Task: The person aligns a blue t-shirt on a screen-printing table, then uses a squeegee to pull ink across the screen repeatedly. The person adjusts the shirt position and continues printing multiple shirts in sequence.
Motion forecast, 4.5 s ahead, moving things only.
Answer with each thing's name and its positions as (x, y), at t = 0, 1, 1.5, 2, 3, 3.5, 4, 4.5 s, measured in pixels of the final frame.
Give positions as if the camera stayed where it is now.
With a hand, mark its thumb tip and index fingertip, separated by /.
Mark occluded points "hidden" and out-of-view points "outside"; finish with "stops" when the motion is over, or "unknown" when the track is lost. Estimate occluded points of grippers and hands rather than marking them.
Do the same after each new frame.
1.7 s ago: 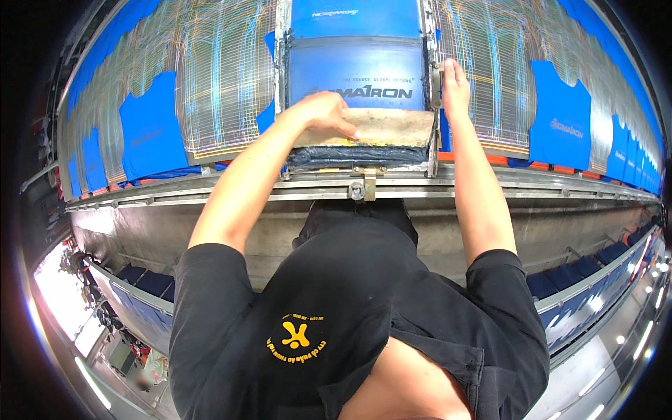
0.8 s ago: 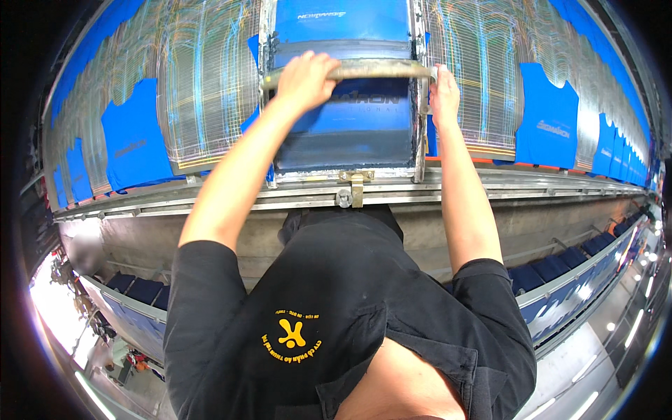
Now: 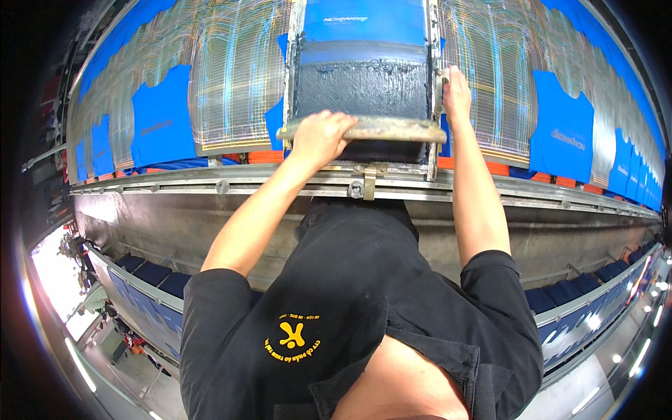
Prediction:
wooden squeegee: (363, 131) (365, 60) (363, 139) (365, 75) (362, 131) (368, 60) (367, 82) (366, 141)
left hand: (341, 140)/(352, 121) (334, 69)/(315, 56) (323, 154)/(316, 132) (330, 86)/(309, 76) (325, 143)/(313, 124) (333, 69)/(309, 65) (333, 94)/(315, 80) (320, 153)/(318, 132)
right hand: (453, 69)/(446, 69) (399, 65)/(414, 54) (407, 153)/(411, 140) (406, 83)/(422, 78) (409, 143)/(414, 132) (405, 69)/(424, 64) (407, 91)/(420, 82) (445, 93)/(454, 87)

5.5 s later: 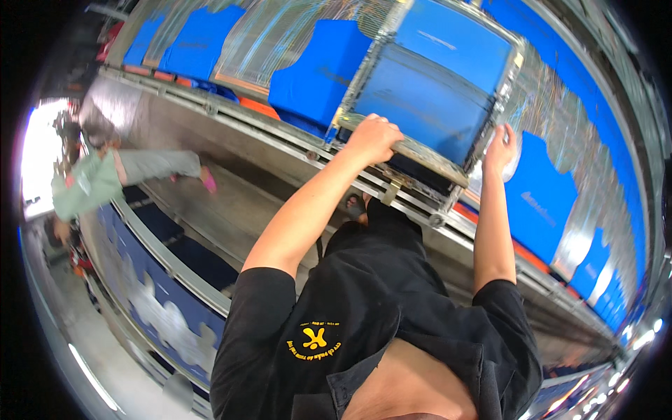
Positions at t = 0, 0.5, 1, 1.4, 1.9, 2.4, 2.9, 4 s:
wooden squeegee: (405, 150) (407, 149) (426, 106) (391, 154) (433, 89) (435, 82) (414, 120) (435, 81)
left hand: (386, 149)/(399, 140) (379, 150)/(403, 136) (406, 101)/(425, 95) (369, 160)/(392, 144) (416, 83)/(430, 79) (407, 78)/(392, 58) (387, 115)/(372, 96) (407, 70)/(395, 56)
right hand: (501, 126)/(506, 123) (491, 134)/(488, 128) (493, 136)/(487, 133) (494, 132)/(487, 130) (499, 136)/(491, 129) (461, 108)/(475, 105) (447, 148)/(455, 141) (462, 105)/(477, 108)

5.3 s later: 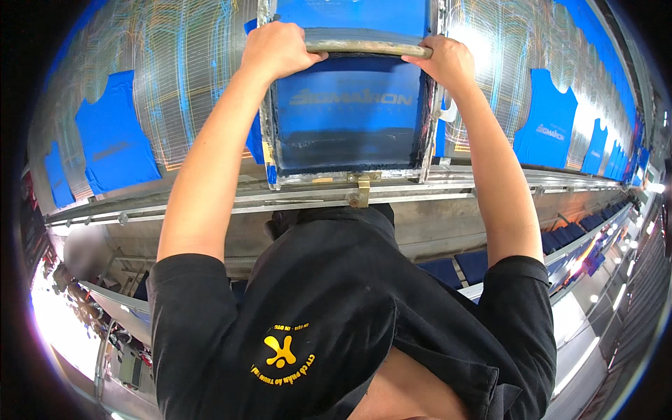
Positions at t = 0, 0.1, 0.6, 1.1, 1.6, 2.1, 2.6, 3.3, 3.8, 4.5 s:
wooden squeegee: (360, 44) (357, 47) (355, 149) (363, 143) (192, 171) (140, 176) (136, 158) (135, 111) (139, 166) (124, 94)
metal-framed printing screen: (352, 69) (352, 69) (352, 69) (366, 42) (192, 70) (131, 98) (140, 109) (130, 110) (129, 113) (124, 116)
left hand: (323, 59)/(293, 49) (322, 61)/(292, 49) (305, 167)/(295, 146) (327, 162)/(307, 140) (182, 182)/(185, 161) (136, 187)/(132, 167) (123, 173)/(127, 152) (131, 122)/(134, 103) (132, 175)/(134, 160) (121, 102)/(123, 92)
right hand: (405, 60)/(423, 48) (403, 61)/(421, 49) (390, 163)/(410, 142) (464, 60)/(459, 59) (278, 46)/(299, 29) (186, 73)/(196, 63) (205, 89)/(214, 80) (200, 77)/(209, 69) (192, 77)/(202, 68) (193, 89)/(211, 76)

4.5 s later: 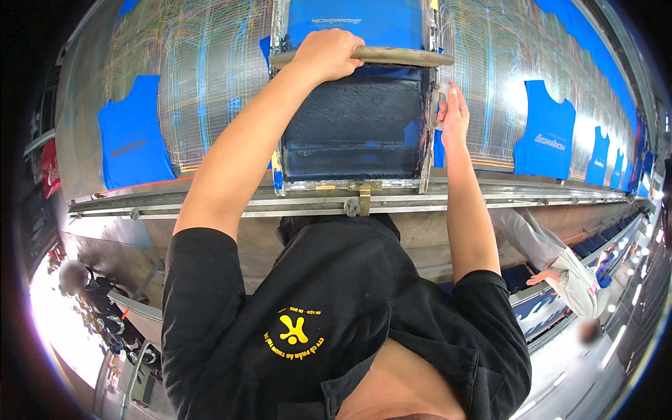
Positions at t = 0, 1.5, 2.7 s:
wooden squeegee: (362, 58) (354, 148) (352, 155)
left hand: (358, 65)/(355, 55) (318, 158)/(288, 150) (317, 169)/(293, 157)
right hand: (452, 90)/(448, 84) (395, 154)/(414, 147) (396, 163)/(410, 154)

